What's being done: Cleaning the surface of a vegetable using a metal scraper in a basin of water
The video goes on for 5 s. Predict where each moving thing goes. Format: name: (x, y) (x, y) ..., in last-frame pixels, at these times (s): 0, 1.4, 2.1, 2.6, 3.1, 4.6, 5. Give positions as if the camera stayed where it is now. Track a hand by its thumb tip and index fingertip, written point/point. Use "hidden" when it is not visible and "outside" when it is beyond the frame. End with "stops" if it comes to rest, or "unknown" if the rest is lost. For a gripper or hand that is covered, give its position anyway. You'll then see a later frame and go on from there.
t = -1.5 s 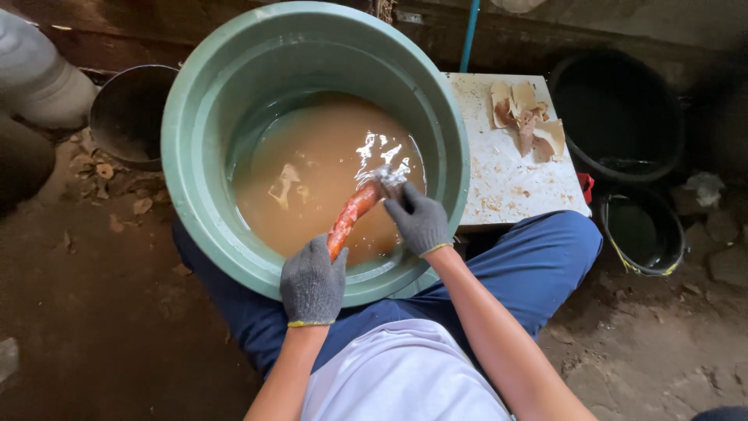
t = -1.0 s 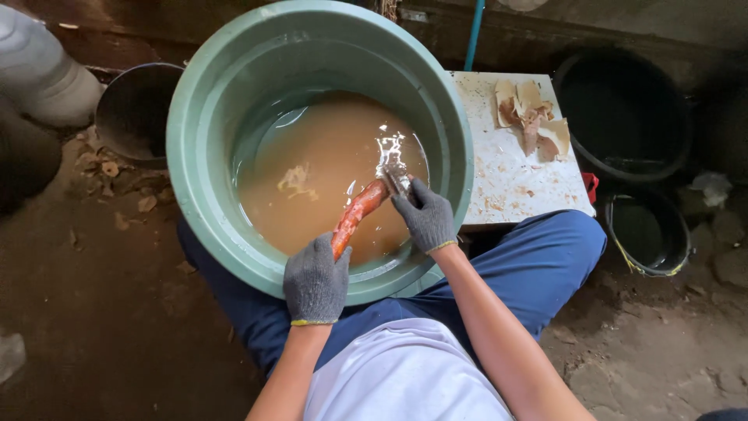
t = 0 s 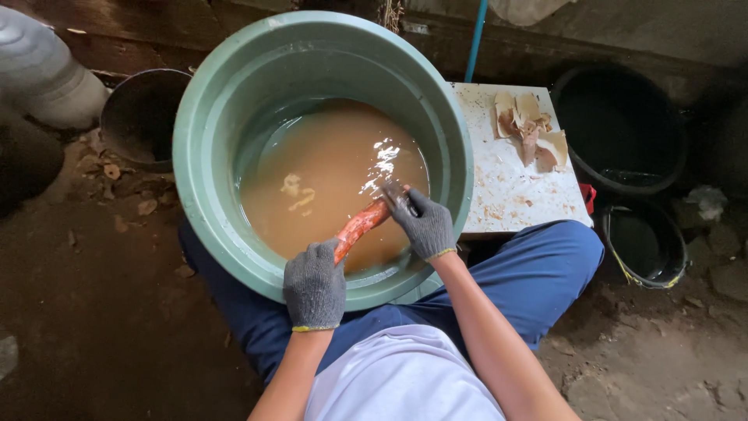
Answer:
metal scraper: (396, 198) (386, 205) (384, 202) (377, 211) (380, 207) stops
right hand: (389, 208)/(403, 187) (387, 225)/(398, 199) (380, 220)/(392, 196) (380, 238)/(390, 210) (379, 231)/(390, 211) (377, 224)/(392, 208) (378, 225)/(396, 219)

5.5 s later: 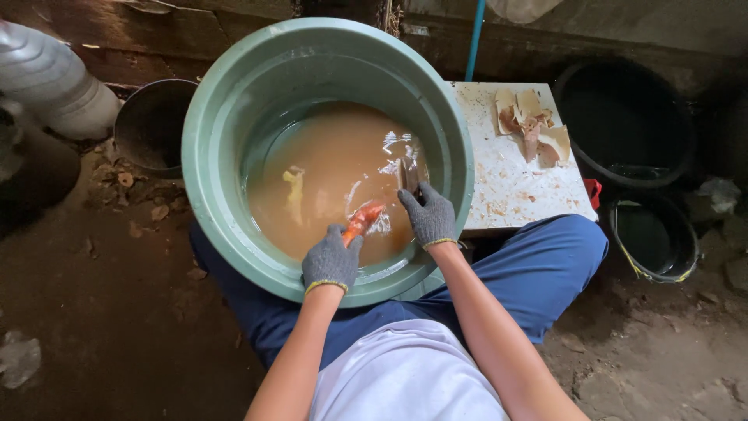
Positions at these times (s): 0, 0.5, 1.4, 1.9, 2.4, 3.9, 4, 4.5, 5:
metal scraper: (409, 178) (408, 181) (405, 180) (404, 180) (406, 178) (405, 186) (397, 190) (378, 212) (399, 192)
right hand: (398, 194)/(413, 194) (397, 195)/(414, 192) (391, 197)/(411, 199) (393, 196)/(411, 196) (393, 196)/(410, 195) (395, 203)/(409, 194) (388, 212)/(401, 197) (378, 234)/(390, 214) (390, 210)/(406, 206)

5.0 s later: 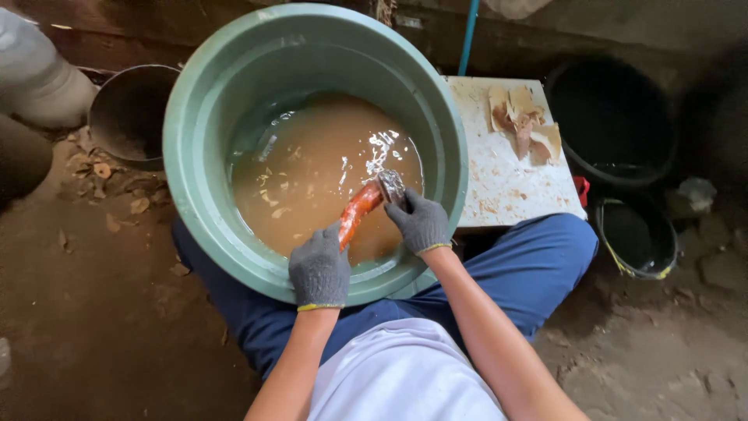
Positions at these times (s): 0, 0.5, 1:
metal scraper: (393, 191) (371, 208) (404, 184)
right hand: (384, 209)/(400, 204) (371, 234)/(384, 212) (394, 200)/(411, 205)

